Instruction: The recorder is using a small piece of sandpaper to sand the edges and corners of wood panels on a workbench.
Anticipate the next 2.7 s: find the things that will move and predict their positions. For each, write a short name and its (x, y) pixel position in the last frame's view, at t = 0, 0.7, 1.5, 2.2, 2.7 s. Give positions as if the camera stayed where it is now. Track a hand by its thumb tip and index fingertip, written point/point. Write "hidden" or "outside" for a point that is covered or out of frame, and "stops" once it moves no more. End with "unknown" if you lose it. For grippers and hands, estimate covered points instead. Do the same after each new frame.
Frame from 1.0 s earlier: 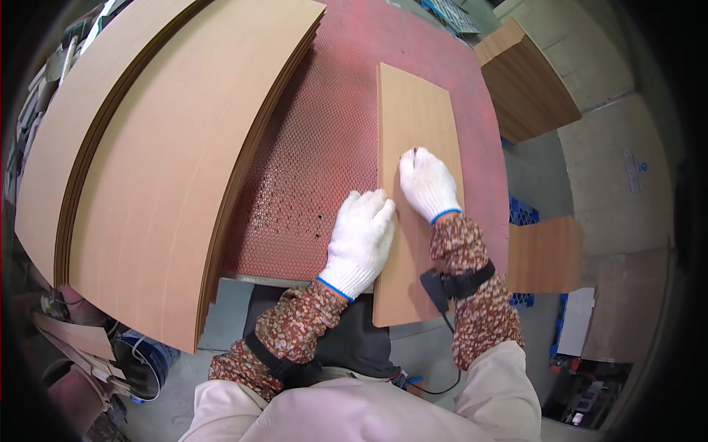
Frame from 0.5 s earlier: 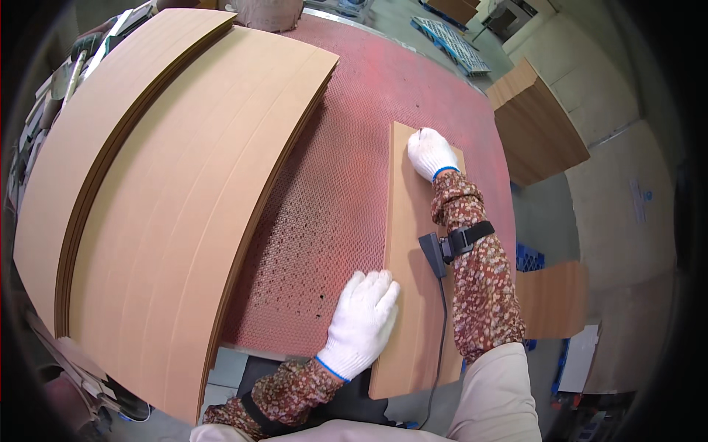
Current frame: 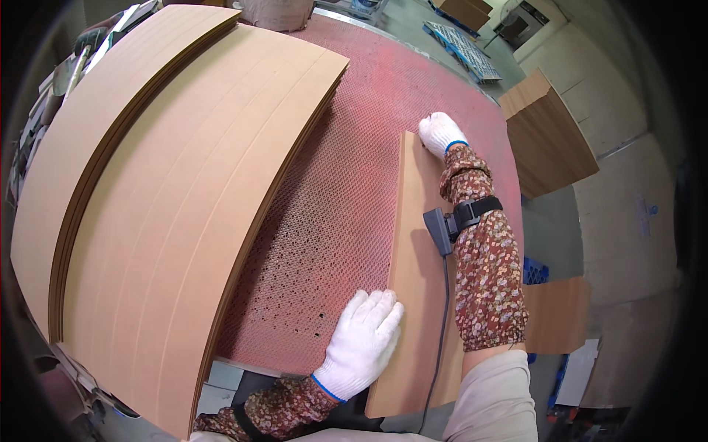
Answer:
small piece of sandpaper: (429, 116) (429, 195) (366, 370) (435, 344) (417, 364)
narrow light wood panel: (423, 254) (423, 254) (423, 254) (459, 275) (446, 303)
left hand: (389, 331)/(399, 307) (395, 260)/(400, 241) (369, 256)/(371, 241) (348, 342)/(349, 318) (331, 338)/(326, 310)
right hand: (422, 129)/(426, 132) (417, 200)/(422, 209) (358, 371)/(367, 380) (433, 345)/(435, 348) (422, 362)/(407, 360)

